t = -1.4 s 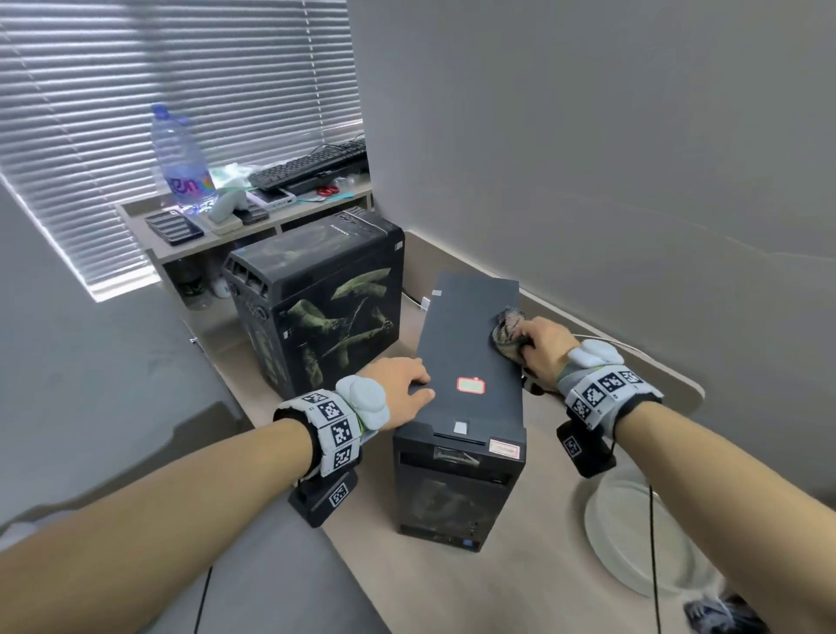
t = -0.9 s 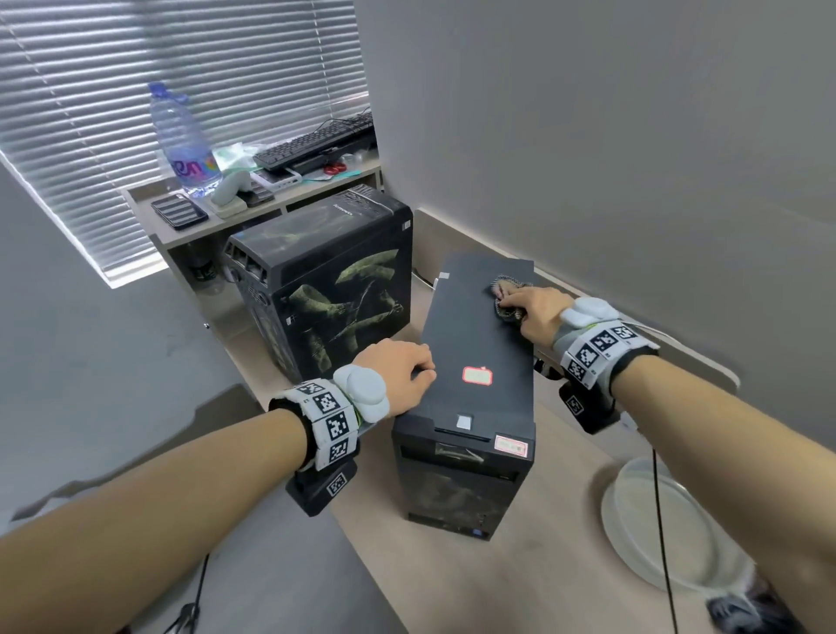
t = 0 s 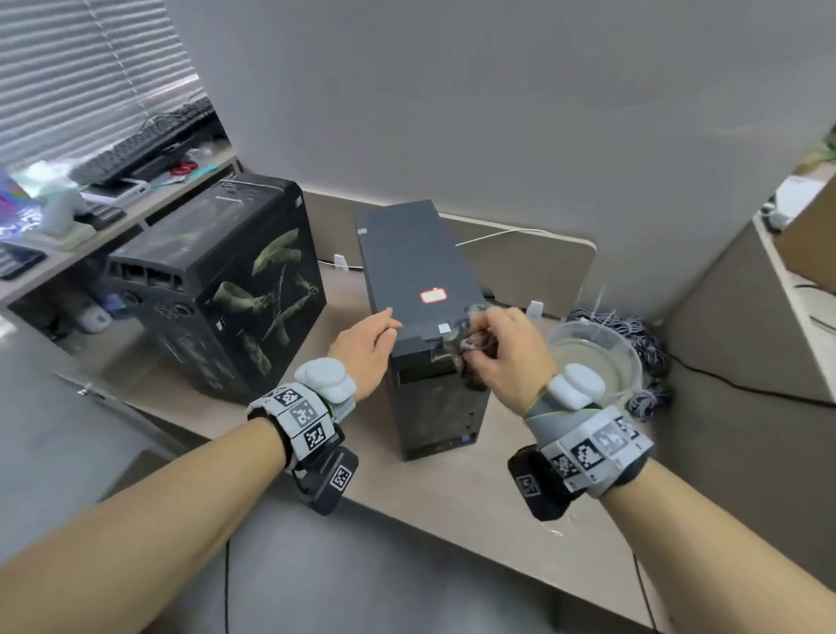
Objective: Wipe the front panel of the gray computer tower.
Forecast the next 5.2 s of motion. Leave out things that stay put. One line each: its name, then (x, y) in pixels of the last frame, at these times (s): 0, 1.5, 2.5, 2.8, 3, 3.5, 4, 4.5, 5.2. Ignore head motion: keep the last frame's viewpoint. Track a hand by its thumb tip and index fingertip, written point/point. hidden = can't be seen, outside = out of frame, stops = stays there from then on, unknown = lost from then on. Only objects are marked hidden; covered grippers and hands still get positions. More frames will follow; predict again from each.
gray-brown cleaning cloth: (468, 348) (414, 414) (471, 398) (447, 381) (471, 375) (459, 389) (451, 401) (447, 420) (409, 433)
right hand: (471, 353)/(471, 335) (420, 405)/(427, 407) (473, 385)/(475, 389) (463, 368)/(467, 372) (477, 368)/(479, 373) (473, 373)/(478, 378) (443, 407)/(467, 404) (462, 406)/(461, 412) (412, 421)/(427, 436)

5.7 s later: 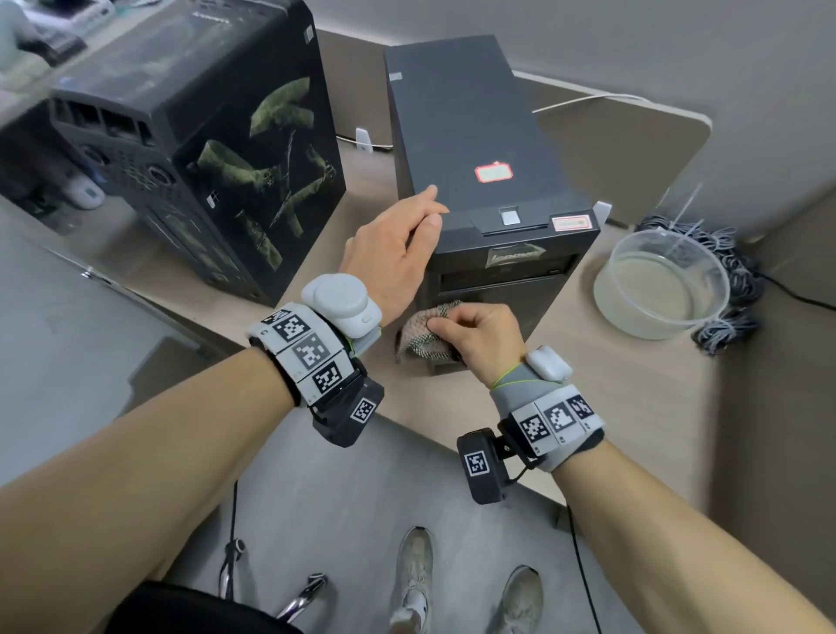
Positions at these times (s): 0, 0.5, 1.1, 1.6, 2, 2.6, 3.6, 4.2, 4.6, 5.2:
gray-brown cleaning cloth: (426, 337) (423, 338) (438, 379) (462, 364) (486, 355) (513, 350) (495, 371) (485, 363) (526, 329) (532, 317)
right hand: (429, 318)/(446, 340) (435, 323)/(454, 343) (448, 366)/(457, 378) (474, 350)/(489, 368) (500, 338)/(518, 354) (523, 326)/(540, 347) (500, 355)/(510, 372) (491, 345)/(503, 362) (546, 305)/(559, 323) (551, 292)/(570, 312)

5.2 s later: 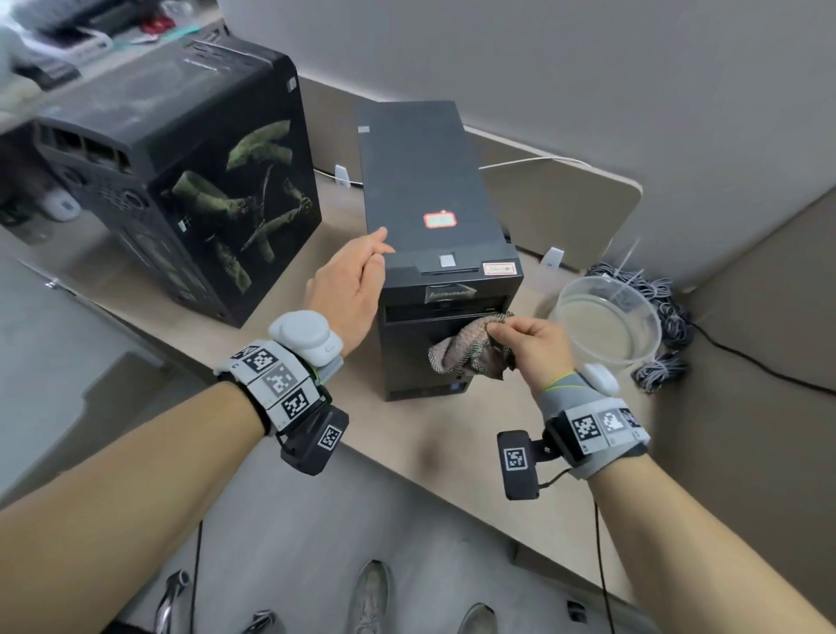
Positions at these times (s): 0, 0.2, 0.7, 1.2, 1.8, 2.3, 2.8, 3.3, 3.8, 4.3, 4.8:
gray computer tower: (435, 243) (435, 243) (435, 243) (435, 243) (435, 243) (435, 243) (435, 243) (435, 243) (435, 243) (435, 243) (434, 261)
gray-brown cleaning cloth: (470, 349) (420, 358) (395, 399) (429, 401) (395, 408) (389, 406) (405, 402) (395, 405) (425, 398) (471, 370) (509, 305)
left hand: (372, 254)/(392, 248) (372, 256)/(393, 250) (372, 255)/(390, 251) (371, 253)/(392, 251) (371, 253)/(390, 249) (369, 252)/(389, 249) (369, 253)/(389, 249) (371, 253)/(390, 249) (369, 254)/(389, 250) (376, 256)/(392, 249) (414, 305)/(372, 228)
right hand: (488, 327)/(503, 346) (433, 336)/(448, 356) (402, 388)/(412, 405) (430, 425)/(443, 405) (412, 396)/(416, 420) (396, 402)/(397, 404) (415, 401)/(415, 399) (408, 400)/(407, 399) (439, 397)/(439, 396) (487, 356)/(488, 371) (495, 257)/(502, 227)

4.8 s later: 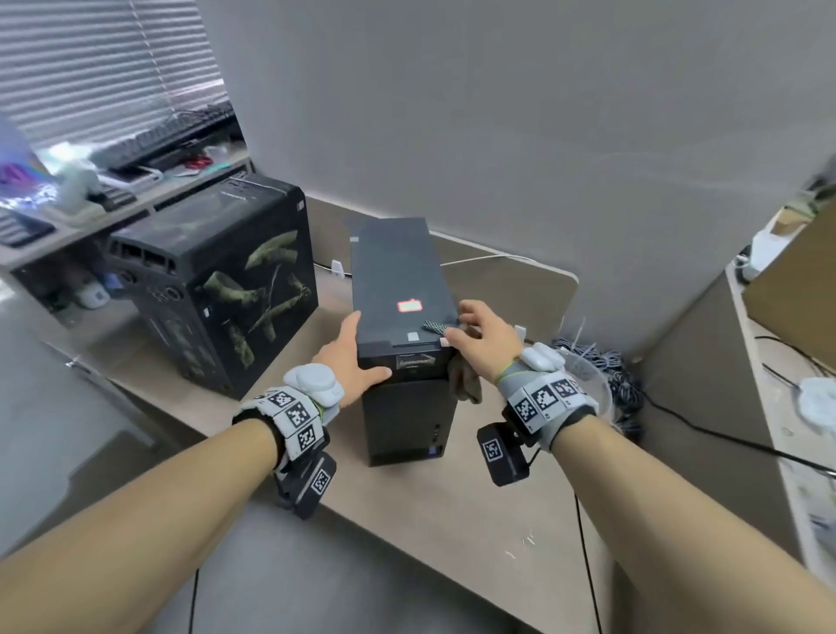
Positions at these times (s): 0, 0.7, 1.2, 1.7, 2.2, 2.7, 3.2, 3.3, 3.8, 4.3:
gray-brown cleaning cloth: (461, 370) (424, 404) (440, 396) (438, 388) (415, 308) (369, 300) (485, 283) (493, 302) (409, 367) (479, 331)
left hand: (388, 371)/(357, 313) (343, 368)/(347, 330) (342, 317)/(309, 340) (366, 329)/(337, 351) (341, 321)/(298, 311) (334, 316)/(293, 301) (332, 314)/(285, 283) stops
right hand: (447, 333)/(454, 311) (403, 359)/(422, 358) (428, 341)/(431, 331) (430, 334)/(429, 333) (416, 270)/(415, 261) (381, 325)/(379, 311) (488, 298)/(497, 287) (492, 303)/(508, 301) (409, 359)/(432, 363) (482, 320)/(485, 327)

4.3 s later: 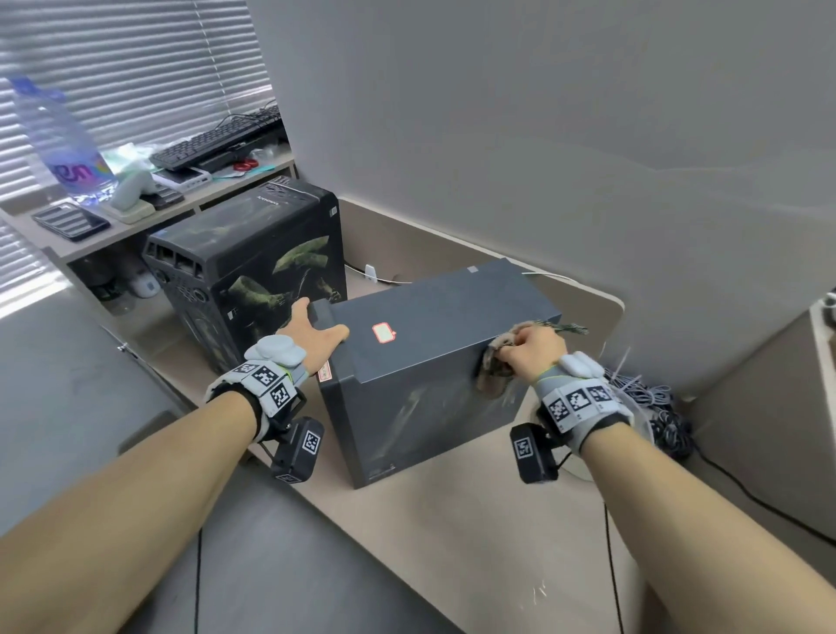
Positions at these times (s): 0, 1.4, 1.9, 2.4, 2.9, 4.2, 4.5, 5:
gray-brown cleaning cloth: (499, 361) (387, 410) (334, 424) (326, 423) (364, 433) (375, 421) (353, 447) (336, 451)
right hand: (503, 349)/(507, 357) (383, 400)/(415, 407) (336, 405)/(370, 418) (327, 403)/(357, 419) (357, 424)/(381, 436) (373, 413)/(404, 425) (349, 435)/(373, 452) (344, 440)/(361, 457)

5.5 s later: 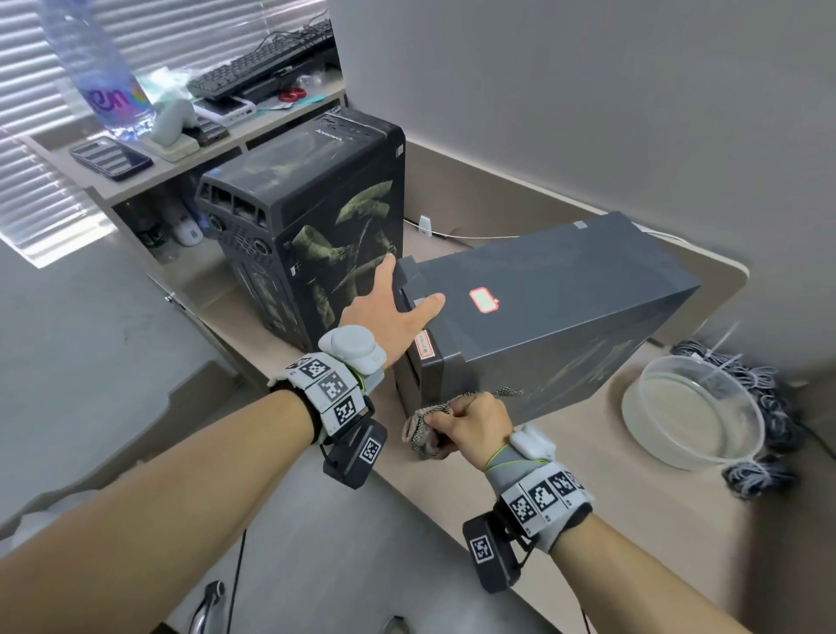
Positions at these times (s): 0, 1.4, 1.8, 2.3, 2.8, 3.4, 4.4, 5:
gray computer tower: (536, 320) (536, 320) (536, 320) (536, 320) (536, 320) (534, 331) (515, 339) (520, 342)
gray-brown cleaning cloth: (427, 430) (462, 441) (465, 452) (426, 455) (427, 458) (485, 414) (494, 401) (572, 388)
left hand: (434, 295)/(385, 256) (438, 295)/(389, 254) (437, 296)/(388, 256) (438, 296)/(389, 256) (437, 295)/(388, 254) (451, 326)/(400, 308) (414, 311)/(378, 280) (490, 325)/(490, 323)
right hand: (424, 419)/(448, 439) (465, 429)/(476, 445) (464, 444)/(473, 456) (427, 451)/(442, 459) (427, 449)/(438, 462) (488, 396)/(516, 416) (506, 383)/(527, 406) (576, 367)/(596, 394)

